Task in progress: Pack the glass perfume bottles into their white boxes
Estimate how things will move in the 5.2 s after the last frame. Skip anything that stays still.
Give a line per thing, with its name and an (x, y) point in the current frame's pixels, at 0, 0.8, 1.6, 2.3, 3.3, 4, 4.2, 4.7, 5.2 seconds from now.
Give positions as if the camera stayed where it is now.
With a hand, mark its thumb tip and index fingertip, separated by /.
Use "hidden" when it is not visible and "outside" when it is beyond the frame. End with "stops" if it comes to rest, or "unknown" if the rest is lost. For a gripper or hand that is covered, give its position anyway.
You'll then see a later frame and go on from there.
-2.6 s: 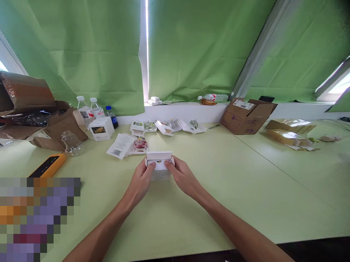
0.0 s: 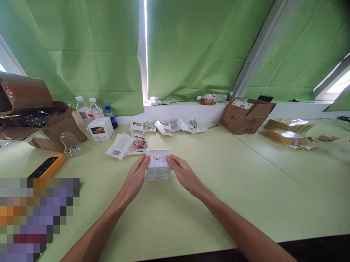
right hand: (169, 156)/(162, 164) (168, 157)/(161, 163) (168, 157)/(167, 168) (168, 157)/(168, 168) (168, 157)/(161, 161) (173, 155)/(164, 152) (174, 154)/(163, 156) stops

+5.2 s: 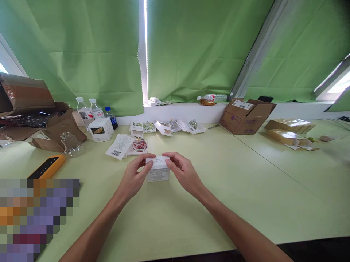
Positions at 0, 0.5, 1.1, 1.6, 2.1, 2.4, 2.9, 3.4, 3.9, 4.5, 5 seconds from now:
left hand: (153, 162)/(156, 155) (154, 164)/(157, 155) (153, 169)/(157, 154) (152, 166)/(155, 154) (152, 166)/(155, 158) (152, 165)/(154, 158) (151, 164)/(154, 157) (152, 164)/(155, 158) (149, 160)/(154, 159) stops
right hand: (168, 160)/(163, 156) (168, 159)/(162, 156) (169, 158)/(162, 156) (164, 166)/(161, 153) (165, 165)/(161, 155) (166, 163)/(161, 155) (166, 163)/(161, 154) (169, 159)/(161, 155) stops

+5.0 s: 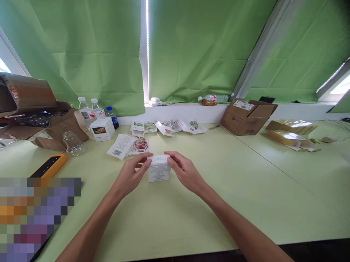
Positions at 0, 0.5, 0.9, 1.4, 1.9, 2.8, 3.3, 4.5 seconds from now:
left hand: (151, 161)/(154, 155) (151, 161)/(154, 157) (152, 161)/(154, 158) (156, 162)/(158, 160) (158, 162)/(160, 162) (152, 160)/(158, 162) (155, 162)/(160, 159) (158, 172)/(156, 158)
right hand: (170, 159)/(164, 154) (169, 159)/(164, 155) (169, 159)/(164, 156) (166, 160)/(162, 161) (166, 162)/(162, 162) (170, 156)/(168, 158) (168, 160)/(162, 158) (171, 156)/(163, 158)

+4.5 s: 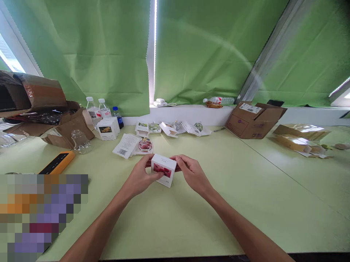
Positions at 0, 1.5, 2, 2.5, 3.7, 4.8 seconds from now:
assembled white perfume box with red picture: (163, 170) (153, 163) (133, 159) (107, 164) (105, 133) (109, 127)
left hand: (163, 172)/(161, 158) (162, 167)/(160, 154) (142, 166)/(144, 151) (111, 168)/(114, 152) (105, 143)/(109, 127) (117, 133)/(110, 122)
right hand: (177, 157)/(168, 159) (168, 173)/(167, 184) (169, 170)/(163, 174) (168, 173)/(164, 178) (166, 181)/(159, 180) (168, 181)/(165, 188)

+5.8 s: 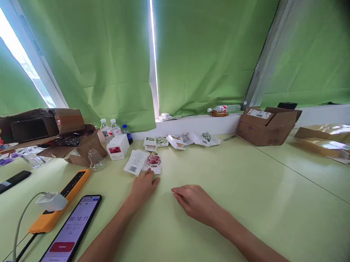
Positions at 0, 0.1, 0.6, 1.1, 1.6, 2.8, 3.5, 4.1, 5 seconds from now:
flattened white perfume box with barcode: (136, 162) (137, 164) (142, 173) (151, 179) (156, 183) (156, 183) (159, 181) (162, 170) (163, 175)
round glass perfume bottle with red pattern: (154, 160) (155, 162) (163, 171) (173, 179) (177, 181) (182, 166) (192, 162) stops
white cardboard box insert: (153, 166) (155, 167) (162, 178) (173, 187) (180, 191) stops
left hand: (158, 179)/(155, 175) (159, 181)/(156, 177) (173, 195)/(165, 196) (181, 208)/(172, 206) (187, 217)/(177, 210) (193, 221)/(183, 218) (192, 210)/(187, 196) (165, 180)/(159, 167) (167, 178)/(169, 172)
right hand: (178, 194)/(177, 200) (178, 193)/(177, 201) (184, 183)/(184, 193) (187, 180)/(182, 174) (180, 182)/(179, 178) (185, 168)/(185, 165) (195, 162)/(198, 156) (190, 165)/(185, 161) (177, 177)/(175, 174)

